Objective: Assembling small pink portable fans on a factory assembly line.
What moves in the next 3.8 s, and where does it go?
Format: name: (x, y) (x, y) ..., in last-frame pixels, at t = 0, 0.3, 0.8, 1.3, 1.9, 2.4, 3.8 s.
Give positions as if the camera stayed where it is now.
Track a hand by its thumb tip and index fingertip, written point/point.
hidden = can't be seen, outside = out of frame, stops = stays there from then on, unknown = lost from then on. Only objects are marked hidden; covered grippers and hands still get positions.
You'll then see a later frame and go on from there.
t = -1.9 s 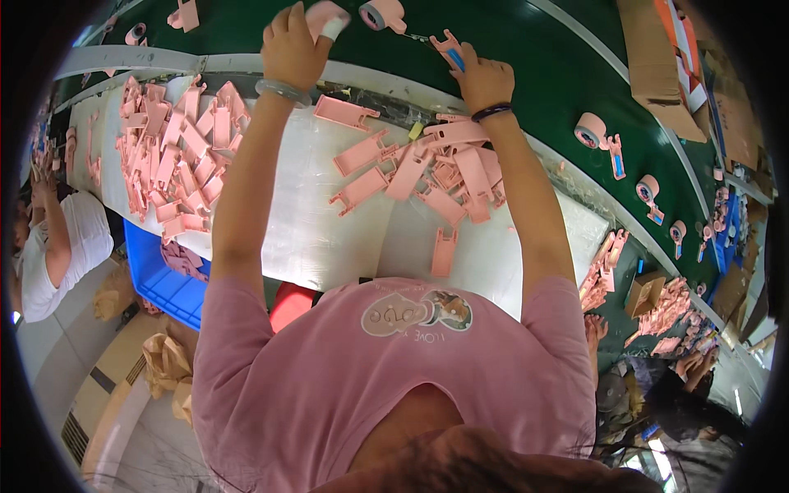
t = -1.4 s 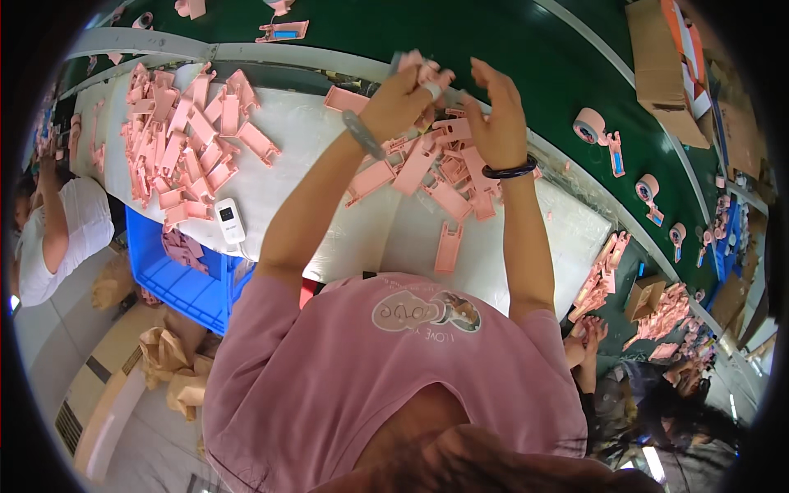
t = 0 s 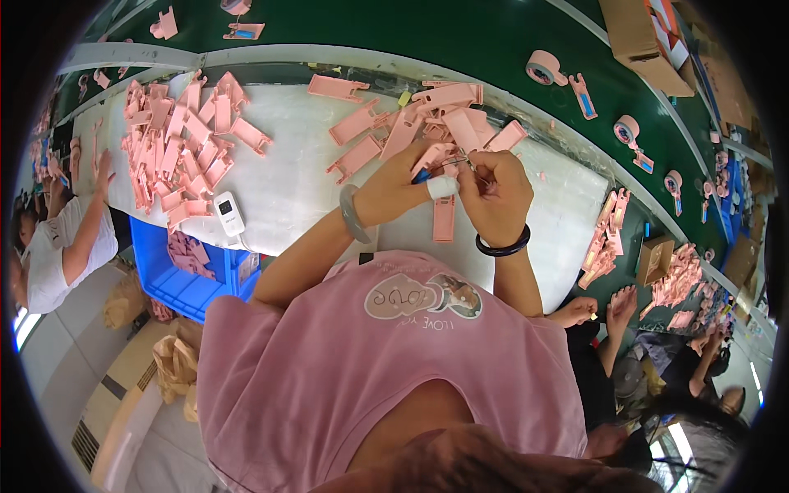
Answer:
pink portable fan assembly: (444, 164) (431, 181) (438, 187) (441, 174) (441, 174) (441, 178) (302, 30)
pink portable fan assembly: (561, 80) (561, 80) (561, 80) (561, 80) (561, 80) (561, 80) (475, 35)
left hand: (453, 180)/(452, 150) (412, 151)/(434, 145) (418, 177)/(445, 153) (418, 196)/(447, 161) (427, 197)/(447, 168) (444, 200)/(456, 166) (425, 98)/(426, 69)
right hand: (461, 171)/(473, 164) (457, 178)/(468, 179) (455, 181)/(462, 172) (453, 188)/(457, 181) (455, 188)/(458, 181) (459, 193)/(461, 185) (480, 31)/(484, 24)

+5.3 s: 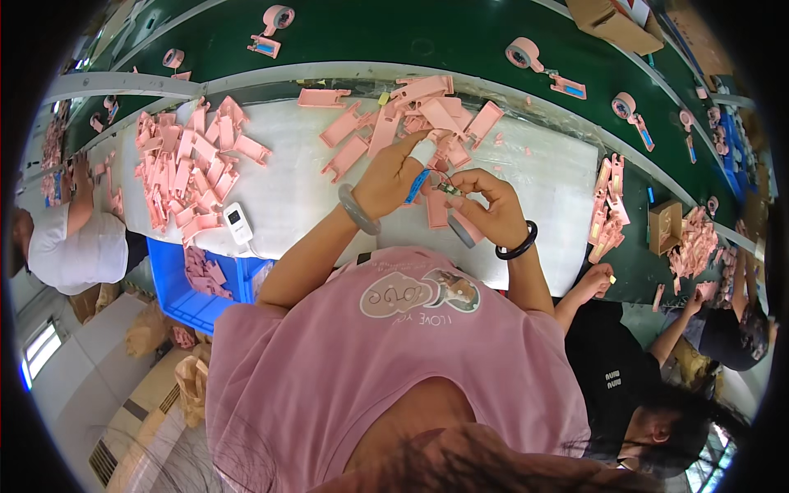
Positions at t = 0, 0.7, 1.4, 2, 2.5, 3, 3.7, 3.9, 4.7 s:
pink portable fan assembly: (441, 195) (452, 164) (447, 171) (451, 170) (447, 172) (449, 169) (380, 4) (293, 13) (293, 13)
pink portable fan assembly: (542, 67) (542, 67) (542, 67) (542, 67) (542, 67) (542, 67) (471, 47) (466, 47) (464, 129)
left hand: (415, 159)/(432, 139) (440, 165)/(448, 155) (429, 196)/(451, 168) (427, 199)/(453, 169) (439, 202)/(457, 164) (437, 183)/(455, 162) (357, 23)/(349, 3) (385, 59)/(392, 34) (412, 139)/(433, 137)
right hand: (453, 204)/(451, 182) (469, 178)/(476, 168) (458, 188)/(463, 182) (459, 187)/(462, 181) (458, 185)/(461, 180) (453, 186)/(459, 181) (499, 74)/(508, 51) (490, 75)/(503, 55) (472, 150)/(463, 141)

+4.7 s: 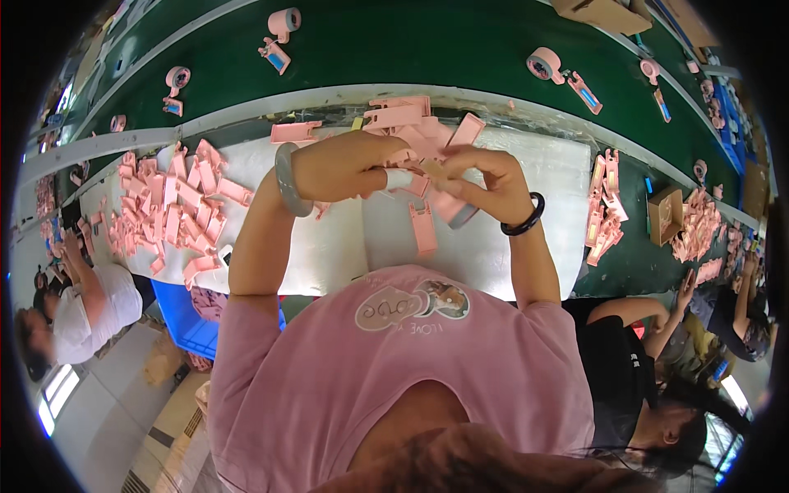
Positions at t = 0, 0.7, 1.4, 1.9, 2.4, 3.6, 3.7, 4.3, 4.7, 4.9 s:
pink portable fan assembly: (432, 182) (416, 192) (414, 188) (420, 185) (422, 190) (397, 139) (395, 122) (251, 40) stops
pink portable fan assembly: (562, 76) (562, 76) (562, 76) (562, 76) (562, 76) (562, 76) (562, 76) (459, 70) (460, 122) (434, 175)
left hand: (385, 180)/(409, 171) (410, 187)/(414, 176) (405, 204)/(427, 169) (408, 210)/(432, 171) (418, 214)/(433, 179) (369, 127)/(392, 105) (366, 109)/(385, 91) (452, 102)/(456, 98) (450, 136)/(467, 124) (402, 177)/(441, 163)
right hand: (452, 181)/(441, 173) (446, 185)/(451, 177) (440, 198)/(442, 191) (440, 199)/(442, 192) (440, 202)/(443, 193) (485, 140)/(493, 124) (495, 129)/(504, 113) (472, 113)/(494, 91) (463, 134)/(461, 109) (454, 193)/(456, 183)

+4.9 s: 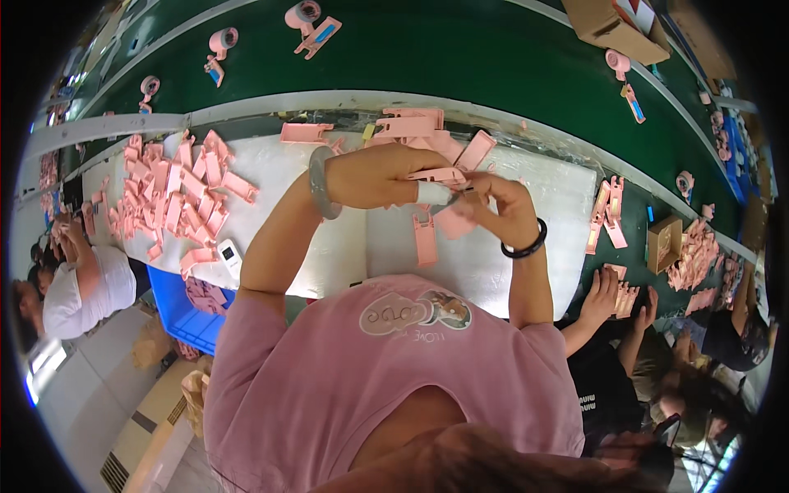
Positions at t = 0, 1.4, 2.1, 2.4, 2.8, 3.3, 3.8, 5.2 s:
pink portable fan assembly: (446, 194) (445, 183) (447, 184) (446, 187) (434, 180) (318, 49) (277, 25) (277, 25)
pink portable fan assembly: (624, 81) (624, 81) (624, 81) (624, 81) (624, 81) (581, 56) (574, 84) (493, 284)
left hand: (413, 190)/(453, 179) (427, 206)/(446, 176) (441, 202)/(457, 171) (437, 201)/(451, 178) (425, 172)/(438, 159) (311, 24)/(304, 20) (525, 105)/(521, 108) (459, 213)/(475, 197)
right hand: (461, 209)/(465, 199) (456, 199)/(457, 194) (456, 200)/(457, 192) (453, 203)/(455, 197) (459, 186)/(461, 175) (580, 84)/(602, 78) (533, 121)/(555, 117) (492, 220)/(502, 224)

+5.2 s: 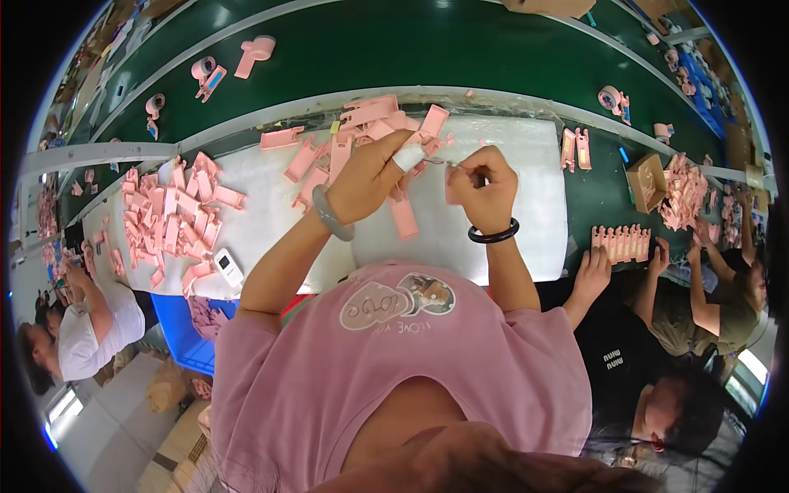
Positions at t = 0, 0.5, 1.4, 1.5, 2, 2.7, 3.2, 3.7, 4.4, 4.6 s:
pink portable fan assembly: (432, 166) (406, 223) (416, 216) (416, 217) (423, 217) (433, 207) (441, 102) (350, 45) (341, 47) (341, 47)
pink portable fan assembly: (614, 101) (614, 101) (614, 101) (614, 101) (614, 101) (614, 101) (614, 101) (566, 83) (525, 171) (470, 223)
left hand: (416, 161)/(430, 147) (399, 179)/(416, 168) (398, 226)/(432, 182) (406, 226)/(435, 184) (412, 228)/(438, 195) (413, 203)/(426, 197) (415, 84)/(421, 86) (321, 65)/(319, 52) (437, 186)/(450, 146) (424, 188)/(436, 159)
right hand: (454, 170)/(463, 170) (438, 212)/(433, 201) (438, 213)/(442, 211) (436, 215)/(441, 213) (436, 214)/(440, 209) (427, 215)/(430, 208) (517, 131)/(519, 123) (538, 90)/(554, 97) (554, 210)/(474, 173) (567, 208)/(460, 200)

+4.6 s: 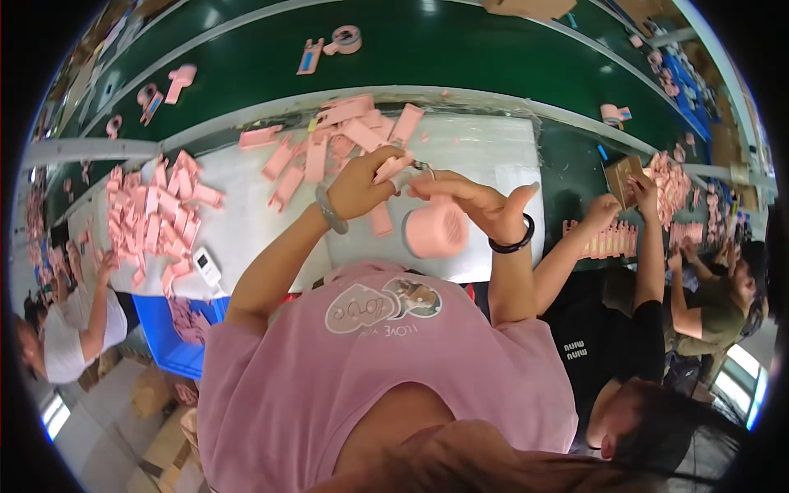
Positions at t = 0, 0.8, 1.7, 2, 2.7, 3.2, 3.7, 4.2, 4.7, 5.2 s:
pink portable fan assembly: (419, 197) (368, 214) (380, 214) (376, 225) (380, 218) (380, 216) (390, 215) (390, 212) (407, 120) (326, 29)
pink portable fan assembly: (614, 115) (614, 115) (614, 115) (614, 115) (614, 115) (614, 115) (614, 115) (614, 115) (614, 115) (559, 96)
left hand: (392, 184)/(404, 155) (390, 206)/(383, 172) (389, 210)/(403, 196) (379, 192)/(396, 177) (376, 219)/(400, 201) (379, 215)/(401, 196) (396, 228)/(409, 195) (395, 218)/(407, 197) (391, 100)/(397, 103) (289, 91)/(278, 73)
right hand: (534, 191)/(424, 190) (414, 214)/(411, 203) (418, 203)/(424, 197) (414, 206)/(416, 201) (406, 210)/(406, 207) unknown

